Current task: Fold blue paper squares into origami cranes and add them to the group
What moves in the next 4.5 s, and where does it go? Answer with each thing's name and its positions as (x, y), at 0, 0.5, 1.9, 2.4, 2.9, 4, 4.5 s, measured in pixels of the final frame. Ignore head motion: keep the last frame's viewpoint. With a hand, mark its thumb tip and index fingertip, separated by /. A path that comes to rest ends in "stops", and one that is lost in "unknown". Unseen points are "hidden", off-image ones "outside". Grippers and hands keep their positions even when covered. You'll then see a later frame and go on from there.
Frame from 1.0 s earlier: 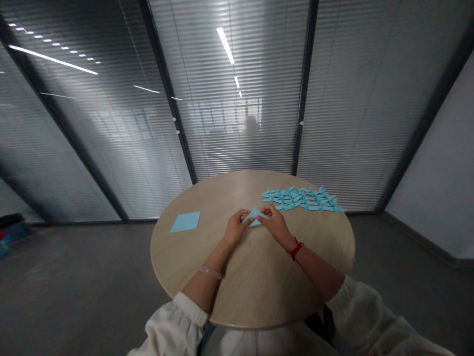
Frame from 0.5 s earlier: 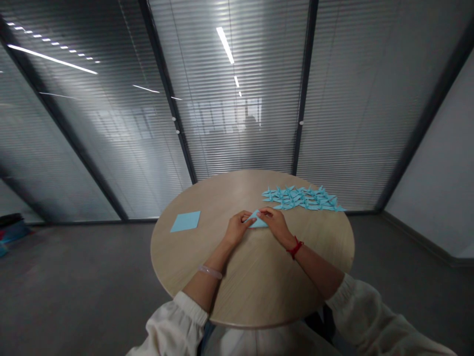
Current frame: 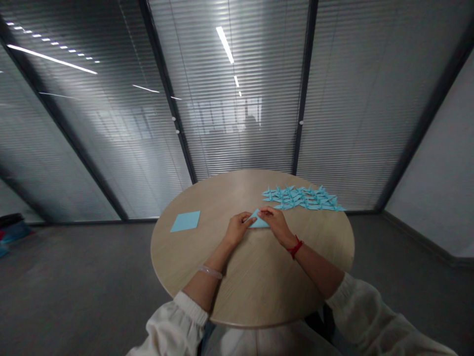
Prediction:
left hand: (257, 219)/(257, 219) (258, 221)/(258, 219) (257, 220)/(258, 214) (255, 218)/(255, 211) (252, 216)/(252, 212) (244, 210)/(242, 205) (254, 213)/(256, 214)

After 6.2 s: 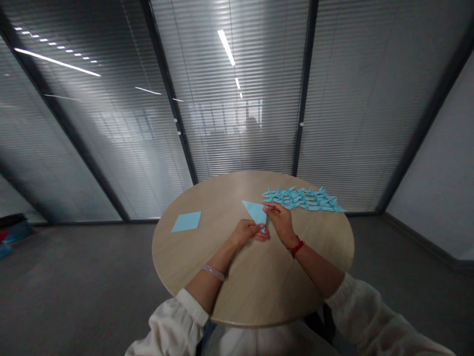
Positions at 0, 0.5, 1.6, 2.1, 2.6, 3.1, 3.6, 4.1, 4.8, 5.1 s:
blue origami paper: (257, 212) (258, 210) (259, 210) (255, 215) (255, 218) (254, 219) (252, 221) (252, 221) (255, 222) (262, 239)
left hand: (266, 225)/(266, 231) (266, 225)/(268, 236) (265, 224)/(267, 228) (262, 220)/(261, 224) (255, 214)/(252, 221) (249, 210)/(250, 215) (244, 207)/(245, 213) (240, 206)/(244, 209) (255, 215)/(255, 222) (266, 230)/(261, 236)
right hand: (264, 208)/(264, 205) (265, 207)/(265, 204) (266, 207)/(266, 204) (262, 210)/(261, 207) (259, 212)/(259, 208) (258, 213)/(258, 210) (257, 215)/(257, 211) (257, 216)/(256, 212) (259, 214)/(258, 207) (255, 220)/(255, 219)

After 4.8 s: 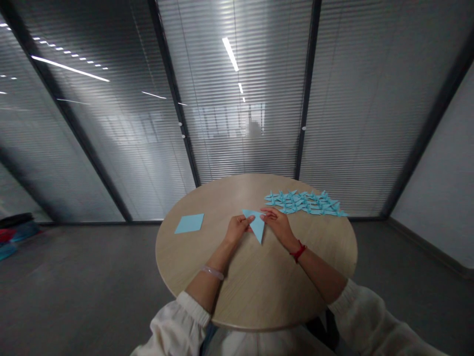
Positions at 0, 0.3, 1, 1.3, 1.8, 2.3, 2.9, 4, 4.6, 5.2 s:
blue origami paper: (257, 224) (265, 241) (275, 222) (273, 222) (270, 228) (264, 221) (264, 225) (261, 226) (263, 223) (262, 222)
left hand: (258, 217)/(257, 224) (268, 233)/(263, 239) (268, 236)/(267, 241) (260, 226)/(262, 223) (265, 232)/(267, 226) (261, 223)/(256, 222) (262, 223)/(258, 220) (260, 221)/(259, 219) (261, 224)/(259, 217) (259, 221)/(257, 215)
right hand: (261, 216)/(261, 210) (257, 222)/(257, 222) (278, 205)/(278, 205) (277, 206)/(277, 206) (267, 212)/(266, 215) (267, 211)/(261, 215) (262, 216)/(263, 218) (262, 216)/(263, 216) (266, 212)/(265, 214) (267, 211)/(265, 213)

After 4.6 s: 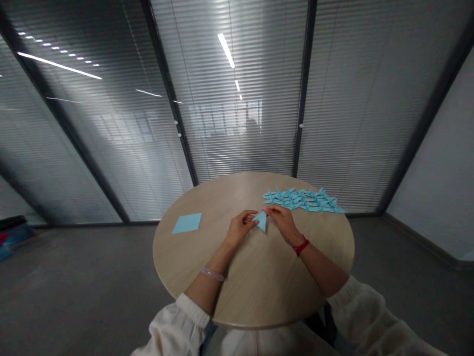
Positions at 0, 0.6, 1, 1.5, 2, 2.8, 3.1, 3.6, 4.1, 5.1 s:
blue origami paper: (261, 222) (260, 220) (263, 222) (262, 219) (257, 211) (255, 209) (249, 207) (253, 209) (254, 209) (255, 213)
left hand: (259, 222)/(258, 215) (257, 219)/(256, 213) (260, 222)/(259, 227) (258, 222)/(256, 227) (256, 216)/(255, 220) (254, 215)/(254, 220) (250, 211)/(249, 216) (254, 213)/(253, 218) (256, 215)/(253, 220) (257, 220)/(255, 222)
right hand: (265, 210)/(264, 213) (266, 209)/(264, 211) (264, 210)/(263, 212) (261, 213)/(259, 209) (258, 220)/(260, 210) (259, 217)/(261, 203) (261, 215)/(264, 204) (260, 216)/(264, 207) (261, 216)/(264, 207) (257, 221)/(258, 213)

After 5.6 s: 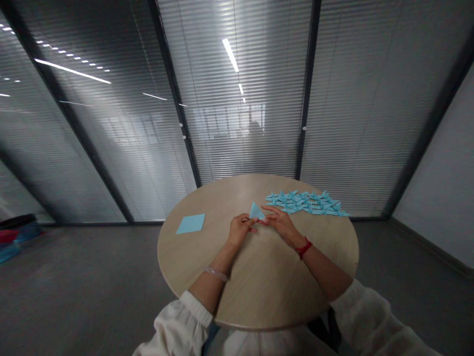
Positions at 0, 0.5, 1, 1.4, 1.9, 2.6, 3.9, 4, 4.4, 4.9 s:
blue origami paper: (256, 213) (257, 211) (256, 211) (257, 211) (258, 213) (263, 220) (256, 227) (256, 227) (256, 226) (259, 230)
left hand: (259, 219)/(257, 220) (257, 215)/(259, 219) (255, 213)/(257, 218) (250, 209)/(258, 216) (252, 210)/(259, 216) (260, 219)/(262, 218) (255, 216)/(249, 220) (254, 216)/(249, 221) (253, 215)/(254, 222) (260, 218)/(260, 221)
right hand: (263, 221)/(261, 208) (264, 218)/(267, 208) (264, 218)/(265, 214) (265, 216)/(264, 213) (263, 217)/(261, 211) (265, 214)/(262, 217) (260, 225)/(260, 220) (260, 226)/(259, 220) (261, 225)/(261, 218) (259, 226)/(263, 218)

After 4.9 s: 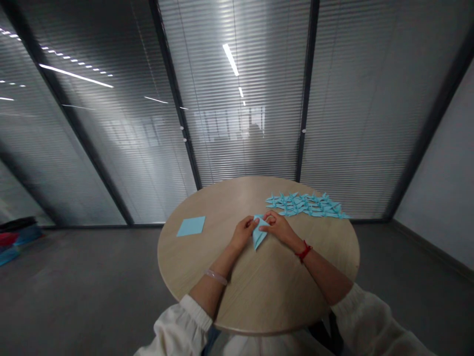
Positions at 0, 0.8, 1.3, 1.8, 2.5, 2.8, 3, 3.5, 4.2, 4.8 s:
blue origami paper: (259, 232) (260, 229) (263, 226) (260, 222) (263, 226) (262, 227) (262, 228) (260, 222) (260, 230) (260, 232)
left hand: (260, 221)/(260, 224) (253, 214)/(257, 221) (261, 229)/(263, 221) (260, 224)/(259, 220) (255, 225)/(259, 218) (251, 213)/(259, 221) (262, 225)/(257, 219) (258, 220)/(249, 207) (261, 222)/(257, 217) (258, 219)/(257, 218)
right hand: (260, 229)/(264, 221) (262, 222)/(263, 220) (270, 213)/(270, 214) (265, 219)/(267, 211) (273, 219)/(266, 216) (273, 217)/(267, 219) (267, 218)/(265, 213) (266, 220)/(267, 215) (261, 225)/(260, 225) (260, 227)/(260, 228)

